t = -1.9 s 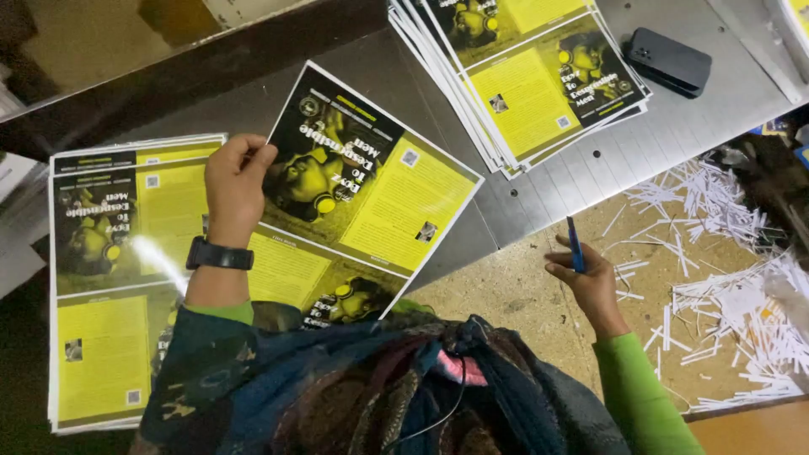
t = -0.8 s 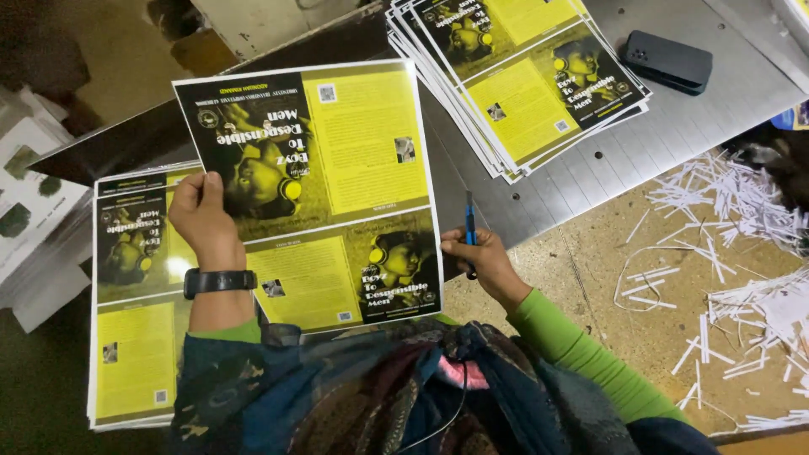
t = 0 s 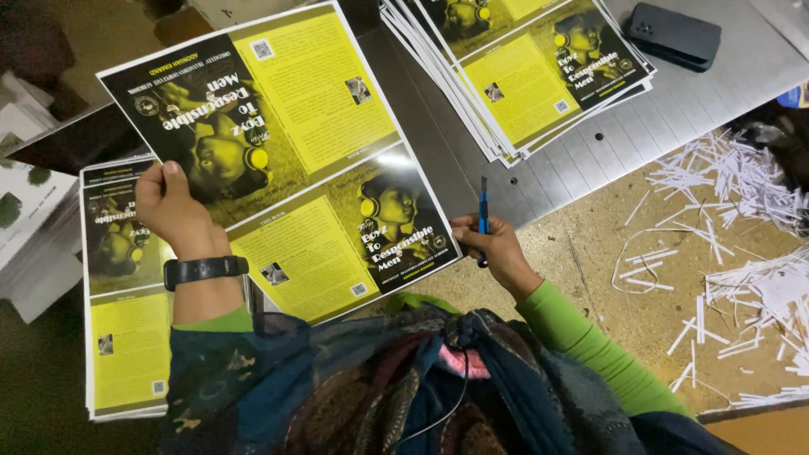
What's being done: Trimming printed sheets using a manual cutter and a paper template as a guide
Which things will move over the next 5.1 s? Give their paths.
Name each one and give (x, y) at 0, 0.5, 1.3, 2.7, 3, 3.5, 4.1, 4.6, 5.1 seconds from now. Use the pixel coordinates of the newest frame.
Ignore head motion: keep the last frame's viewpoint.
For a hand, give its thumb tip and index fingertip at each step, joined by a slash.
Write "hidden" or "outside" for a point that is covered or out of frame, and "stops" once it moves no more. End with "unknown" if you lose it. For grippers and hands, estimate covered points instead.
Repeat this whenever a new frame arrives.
blue utility knife: (483, 219) (534, 184) (765, 192) (682, 264) (719, 304) (712, 312) (631, 215) (526, 205) (434, 190)
yellow and black printed sheet with white back: (293, 183) (324, 185) (550, 175) (523, 17) stops
yellow and black printed sheet with white back: (159, 287) (159, 287) (159, 287) (159, 287) (159, 287) (159, 287) (165, 284) (167, 293) (295, 240)
left hand: (170, 168)/(171, 166) (194, 139)/(187, 136) (244, 228)/(235, 201) (519, 263)/(519, 202) (571, 259)/(584, 276) (549, 275)/(564, 248) (262, 271)/(218, 263) (232, 297)/(227, 286) (347, 312)/(351, 298)
right hand: (455, 233)/(454, 227) (496, 201)/(507, 173) (700, 200)/(703, 203) (648, 251)/(644, 254) (671, 292)/(672, 288) (663, 309)/(664, 301) (595, 227)/(593, 221) (501, 221)/(498, 214) (406, 213)/(418, 208)

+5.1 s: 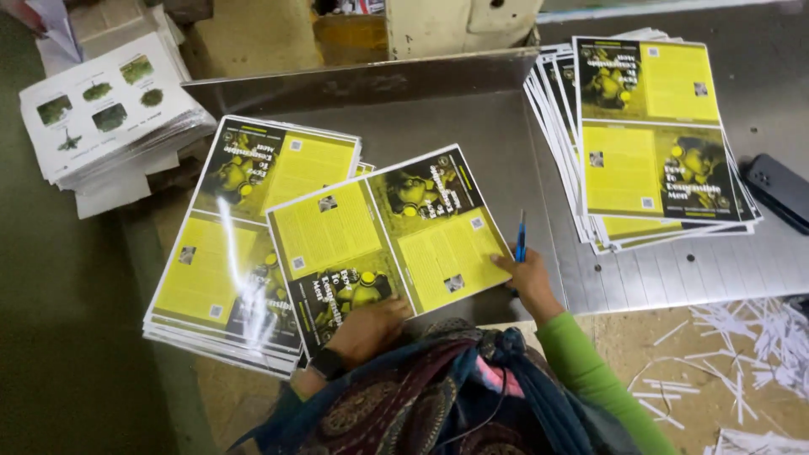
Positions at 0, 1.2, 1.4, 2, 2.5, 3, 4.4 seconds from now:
blue utility knife: (521, 245) (609, 303) (606, 305) (590, 300) (586, 301) (496, 196) (455, 156)
yellow and black printed sheet with white back: (386, 243) (476, 243) (485, 217) (254, 187) (354, 231) (360, 212) (349, 197)
left hand: (404, 325)/(411, 314) (354, 271)/(348, 248) (360, 285)/(346, 246) (242, 266)/(238, 338) (432, 251)/(450, 224) (435, 199)/(443, 166) (426, 176)/(440, 137)
right hand: (487, 255)/(497, 255) (570, 296)/(580, 301) (571, 295)/(576, 293) (558, 300)/(556, 289) (581, 307)/(570, 288) (492, 209)/(496, 192) (457, 167)/(450, 149)

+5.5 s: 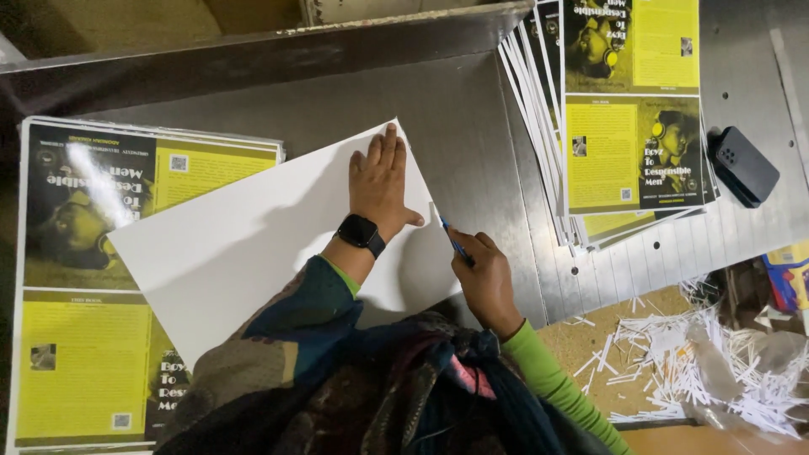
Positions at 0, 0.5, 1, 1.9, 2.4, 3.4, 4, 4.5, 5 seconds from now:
blue utility knife: (455, 241) (473, 286) (479, 294) (482, 323) (518, 318) (579, 225) (725, 356) (661, 372) (501, 286)
yellow and black printed sheet with white back: (288, 255) (287, 253) (288, 248) (284, 251) (305, 260) (380, 325) (377, 321) (323, 153) (347, 207)
left hand: (420, 223)/(401, 145) (422, 225)/(400, 145) (419, 224)/(399, 140) (417, 223)/(397, 140) (361, 169)/(346, 159) (461, 265)/(457, 250) (453, 264)/(446, 244) (441, 233)/(448, 241) (457, 262)/(476, 249)
right hand: (460, 254)/(449, 233) (477, 300)/(468, 280) (486, 312)/(479, 287) (499, 362)/(488, 331) (496, 326)/(503, 316) (535, 235)/(544, 233) (695, 348)/(682, 337) (634, 386)/(667, 354) (471, 306)/(478, 294)

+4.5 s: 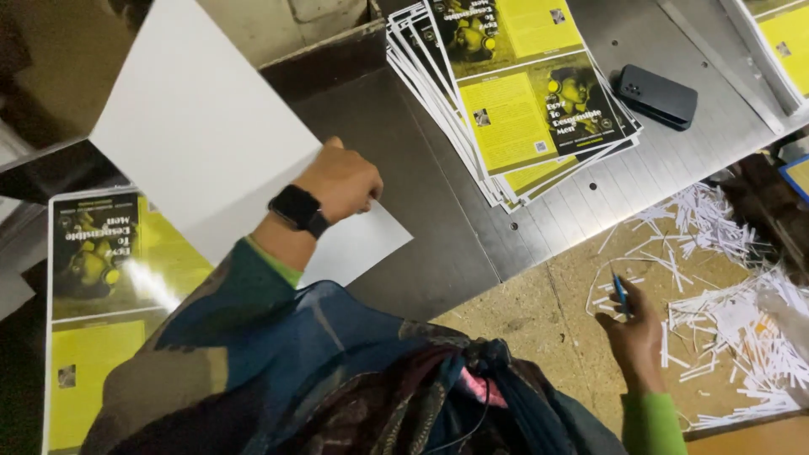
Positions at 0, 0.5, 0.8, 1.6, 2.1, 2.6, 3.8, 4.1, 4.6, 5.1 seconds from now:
blue utility knife: (621, 296) (443, 249) (454, 244) (443, 271) (440, 267) (449, 281) (512, 274) (477, 263) (524, 259) (498, 282)
yellow and black printed sheet with white back: (240, 158) (286, 206) (281, 211) (279, 212) (277, 212) (276, 212) (284, 228) (290, 225) (304, 228) (357, 231)
left hand: (357, 203)/(363, 208) (395, 235)/(405, 217) (413, 276)/(418, 255) (411, 286)/(431, 268) (411, 284)/(430, 268) (406, 286)/(429, 269) (269, 320)/(248, 299) (294, 331)/(250, 315) (311, 320)/(291, 312) (368, 320)/(361, 315)
right hand: (599, 316)/(623, 276) (419, 272)/(425, 261) (432, 263)/(438, 255) (458, 290)/(449, 276) (457, 285)/(444, 273) (465, 304)/(455, 290) (504, 284)/(509, 278) (458, 279)/(464, 263) (512, 267)/(521, 267) (476, 285)/(472, 275)

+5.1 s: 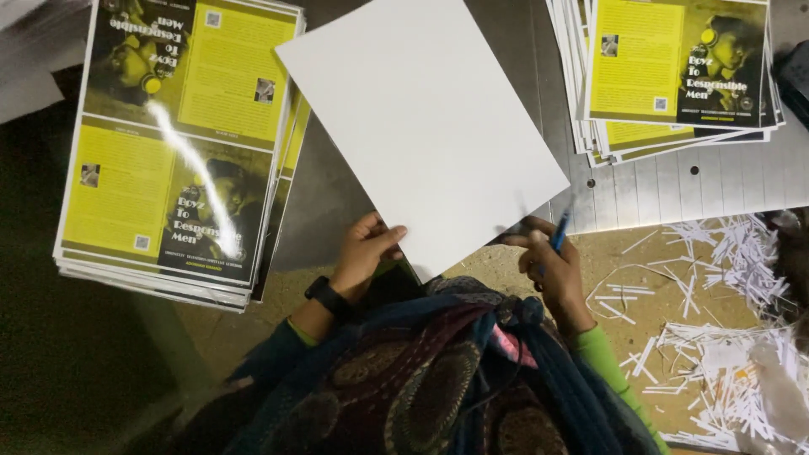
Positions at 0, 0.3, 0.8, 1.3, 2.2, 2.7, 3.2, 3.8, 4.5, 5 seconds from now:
blue utility knife: (559, 236) (554, 189) (587, 153) (520, 144) (403, 123) stops
yellow and black printed sheet with white back: (423, 133) (423, 114) (460, 104) (457, 101) (457, 97) (460, 99) (455, 99) (455, 96) (460, 99) (455, 95)
left hand: (405, 229)/(398, 223) (398, 209)/(386, 207) (395, 183)/(393, 192) (320, 128)/(312, 117) (334, 111)/(327, 106) (341, 99)/(321, 94) (317, 113)/(313, 117) (321, 109)/(317, 117) (335, 110)/(326, 118) (332, 103)/(327, 105)
right hand: (536, 231)/(530, 221) (514, 204)/(541, 177) (559, 173)/(587, 146) (524, 163)/(521, 132) (409, 134)/(408, 116) stops

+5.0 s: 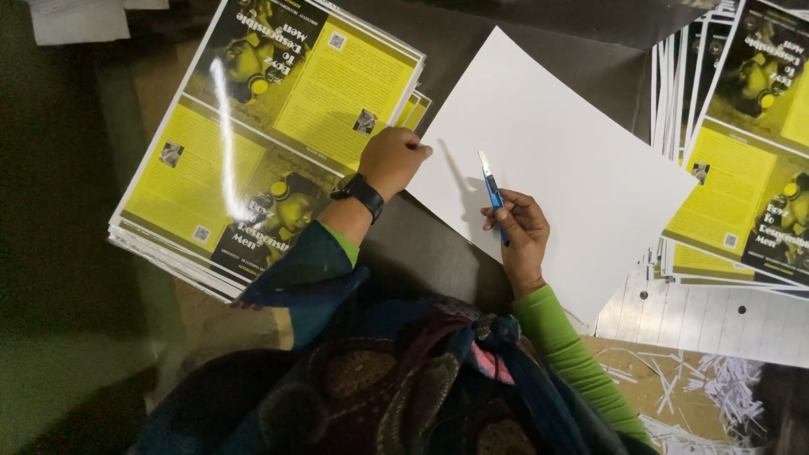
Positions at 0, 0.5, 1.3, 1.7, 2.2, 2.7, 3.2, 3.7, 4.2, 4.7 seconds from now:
blue utility knife: (494, 197) (494, 196) (451, 208) (437, 201) (437, 201) (444, 212) (470, 240) (492, 264) (510, 283) (529, 303)
yellow and black printed sheet with white back: (544, 177) (544, 180) (540, 183) (537, 184) (536, 182) (536, 181) (536, 181) (540, 176) (532, 175) (530, 167)
left hand: (425, 153)/(417, 151) (461, 225)/(456, 223) (407, 156)/(403, 145) (417, 162)/(413, 152) (415, 160)/(413, 150) (410, 150)/(411, 145) (408, 148)/(409, 141) (411, 152)/(410, 149) (415, 152)/(409, 147) (419, 151)/(408, 142)
right hand: (500, 210)/(503, 190) (500, 210)/(503, 191) (450, 218)/(452, 203) (448, 214)/(443, 201) (448, 211)/(439, 200) (455, 227)/(449, 218) (477, 254)/(475, 250) (506, 282)/(499, 270) (519, 301)/(516, 290) (539, 319)/(535, 313)

